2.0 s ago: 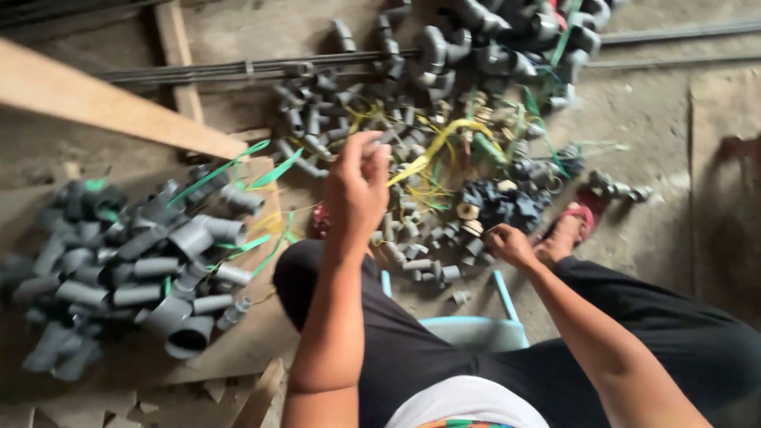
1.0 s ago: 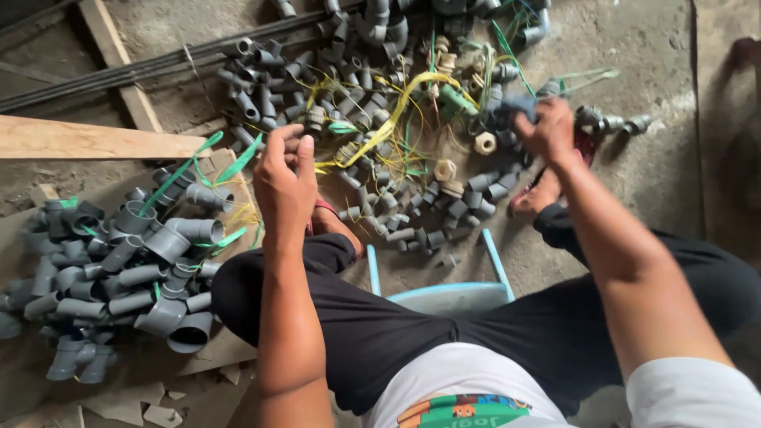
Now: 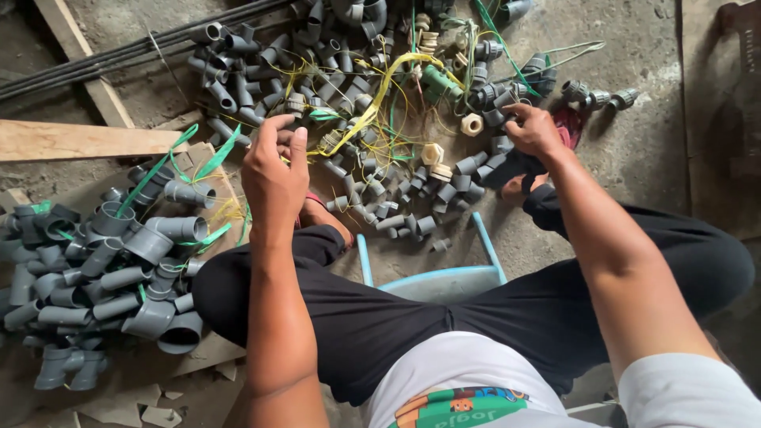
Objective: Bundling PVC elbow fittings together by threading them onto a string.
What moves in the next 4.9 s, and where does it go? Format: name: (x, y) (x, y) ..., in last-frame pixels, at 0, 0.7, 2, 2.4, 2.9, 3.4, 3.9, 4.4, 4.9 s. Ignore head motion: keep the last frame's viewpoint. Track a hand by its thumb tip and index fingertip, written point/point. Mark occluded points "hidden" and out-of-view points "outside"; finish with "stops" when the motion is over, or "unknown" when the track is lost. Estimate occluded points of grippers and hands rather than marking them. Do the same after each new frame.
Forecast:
dark blue-grey cloth rag: (514, 160) (476, 205) (466, 185) (458, 192) (457, 193) (498, 199) (476, 196) (493, 94) (401, 143)
cream threaded plastic fitting: (472, 124) (472, 124) (447, 155) (446, 155) (447, 158) (435, 151) (408, 149) (416, 146) (425, 157)
left hand: (298, 130)/(291, 121) (308, 134)/(301, 121) (326, 138)/(317, 122) (328, 141)/(319, 125) (331, 141)/(320, 124) (427, 201)/(427, 136) (423, 166)/(401, 140) (425, 159)/(417, 136) (396, 134)/(416, 141)
right hand: (509, 124)/(501, 108) (458, 184)/(460, 182) (452, 152)/(452, 151) (442, 163)/(448, 156) (447, 166)/(451, 164) (452, 167)/(446, 157) (469, 148)/(449, 124) (529, 92)/(542, 23) (396, 176)/(400, 107)

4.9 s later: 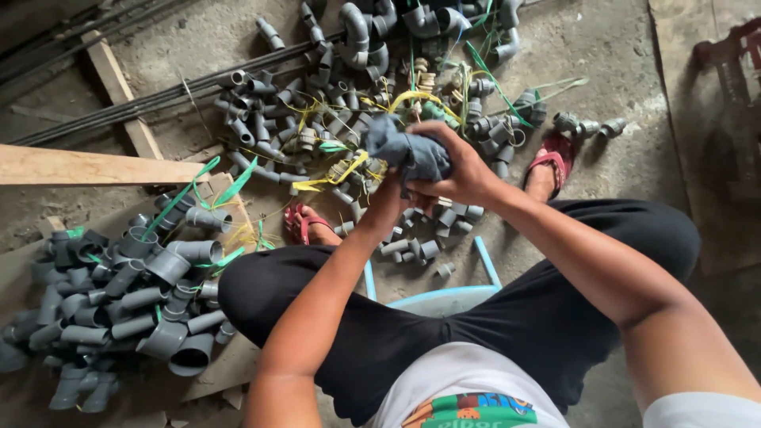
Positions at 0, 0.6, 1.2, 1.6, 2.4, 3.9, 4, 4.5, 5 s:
dark blue-grey cloth rag: (407, 152) (433, 135) (435, 149) (431, 165) (448, 132) (454, 160) (456, 162) (481, 113) (471, 121)
cream threaded plastic fitting: (430, 173) (440, 185) (405, 160) (406, 157) (409, 150) (420, 158) (428, 159) (401, 154) (400, 149)
left hand: (404, 154)/(423, 161) (439, 185)/(440, 172) (427, 184)/(418, 151) (427, 183)/(418, 162) (409, 161)/(409, 132) (429, 182)/(416, 152) (436, 184)/(421, 135) (414, 171)/(397, 132) (414, 176)/(384, 135)
right hand: (404, 188)/(407, 128) (442, 132)/(444, 132) (456, 154)/(438, 152) (422, 186)/(418, 149) (439, 149)/(447, 99) (449, 174)/(442, 135) (447, 170)/(438, 149) (445, 172)/(438, 147) (490, 151)/(476, 106)

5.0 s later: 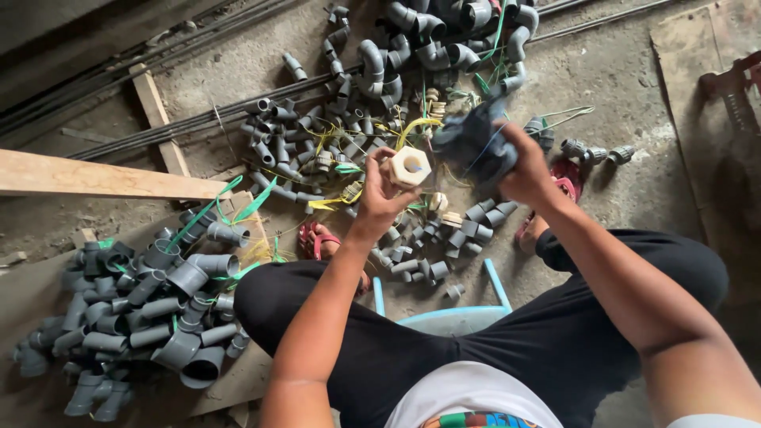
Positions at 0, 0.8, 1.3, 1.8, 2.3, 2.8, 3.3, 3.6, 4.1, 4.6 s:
dark blue-grey cloth rag: (476, 143) (468, 155) (431, 169) (447, 173) (462, 143) (441, 178) (490, 135) (460, 153) (490, 128) (460, 160)
cream threaded plastic fitting: (408, 168) (394, 160) (396, 160) (397, 160) (399, 160) (370, 146) (405, 154) (415, 160) (403, 154) (382, 155)
left hand: (422, 193)/(394, 155) (383, 159)/(386, 150) (414, 173)/(415, 168) (432, 181)/(436, 188) (384, 161)/(392, 165) (350, 152)/(372, 145) (418, 175)/(370, 130) (430, 184)/(392, 138) (409, 173)/(377, 137) (377, 153)/(369, 139)
right hand: (494, 171)/(480, 129) (479, 172)/(463, 127) (455, 177)/(440, 131) (442, 177)/(447, 172) (463, 170)/(483, 118) (449, 193)/(444, 165) (476, 156)/(477, 139) (449, 166)/(446, 159) (501, 120)/(489, 111) (469, 163)/(461, 132)

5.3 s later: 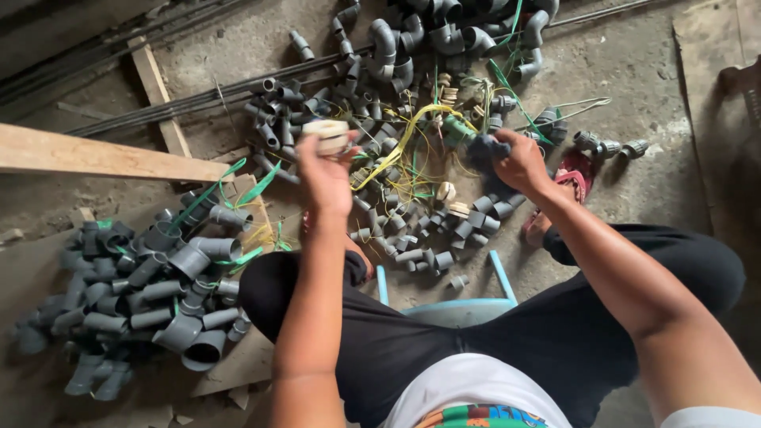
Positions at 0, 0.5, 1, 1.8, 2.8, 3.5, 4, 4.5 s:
dark blue-grey cloth rag: (490, 160) (462, 176) (472, 193) (480, 186) (477, 217) (503, 156) (500, 170) (478, 192)
cream threaded plastic fitting: (326, 138) (434, 159) (445, 170) (366, 138) (372, 158) (389, 144) (428, 162) hidden
cream threaded plastic fitting: (446, 191) (446, 191) (446, 191) (446, 191) (453, 184) (494, 114) (485, 121) (450, 156)
left hand: (314, 134)/(321, 123) (425, 158)/(421, 146) (450, 181)/(440, 182) (383, 138)/(378, 135) (366, 149)/(346, 137) (348, 144)/(350, 127) (398, 138)/(413, 133) (445, 169)/(439, 144)
right hand: (493, 150)/(487, 141) (443, 175)/(443, 156) (456, 170)/(450, 164) (474, 171)/(473, 150) (457, 200)/(458, 186) (501, 152)/(499, 116) (498, 162)/(490, 128) (463, 182)/(453, 160)

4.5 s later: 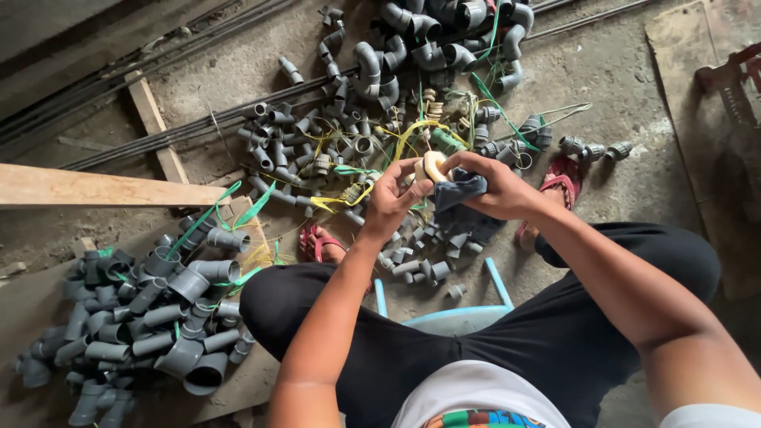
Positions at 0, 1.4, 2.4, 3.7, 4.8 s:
dark blue-grey cloth rag: (464, 202) (447, 157) (460, 156) (468, 171) (435, 179)
cream threaded plastic fitting: (432, 170) (415, 186) (426, 168) (428, 181) (397, 157)
left hand: (432, 182)/(425, 159) (445, 192)/(426, 178) (403, 161)/(413, 183) (432, 180)/(438, 164) (380, 164)/(394, 156)
right hand: (449, 194)/(438, 173) (433, 195)/(431, 133) (480, 140)/(459, 146) (456, 164)/(453, 155) (441, 196)/(425, 180)

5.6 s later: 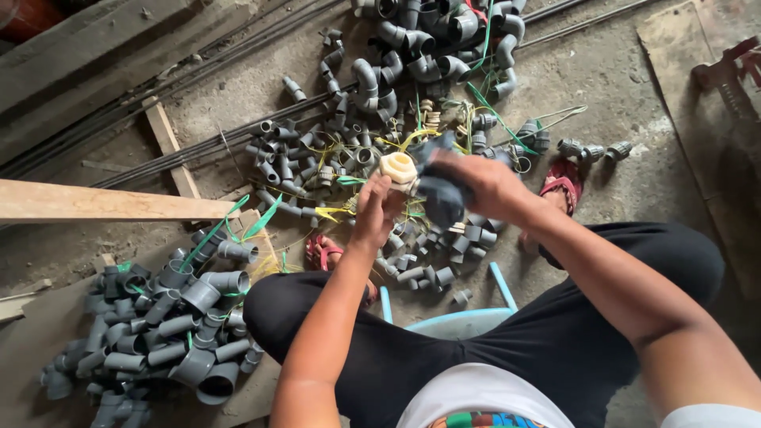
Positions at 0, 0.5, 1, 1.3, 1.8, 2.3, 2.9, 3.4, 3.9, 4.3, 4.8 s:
dark blue-grey cloth rag: (440, 183) (446, 167) (433, 197) (432, 169) (441, 169) (435, 193) (452, 193) (464, 146) (441, 174) (439, 199) (451, 186)
cream threaded plastic fitting: (397, 171) (402, 165) (410, 175) (415, 180) (422, 189) (383, 174) (403, 177) (400, 174) (402, 177) (403, 182) (415, 189)
left hand: (388, 170)/(395, 163) (410, 177)/(390, 159) (412, 194)/(408, 210) (420, 197)/(414, 180) (434, 204)/(412, 182) (357, 168)/(400, 182) (392, 166)/(403, 172) (385, 168)/(395, 173) (385, 171)/(393, 176) (391, 171)/(403, 176) (405, 184)/(409, 191)
right hand: (454, 189)/(434, 165) (449, 173)/(445, 161) (452, 172)/(454, 160) (433, 186)/(435, 183) (434, 169)/(440, 185) (450, 207)/(433, 173) (439, 201)/(425, 157) (462, 166)/(464, 116) (441, 185)/(435, 146) (448, 208)/(418, 176) (447, 215)/(428, 192)

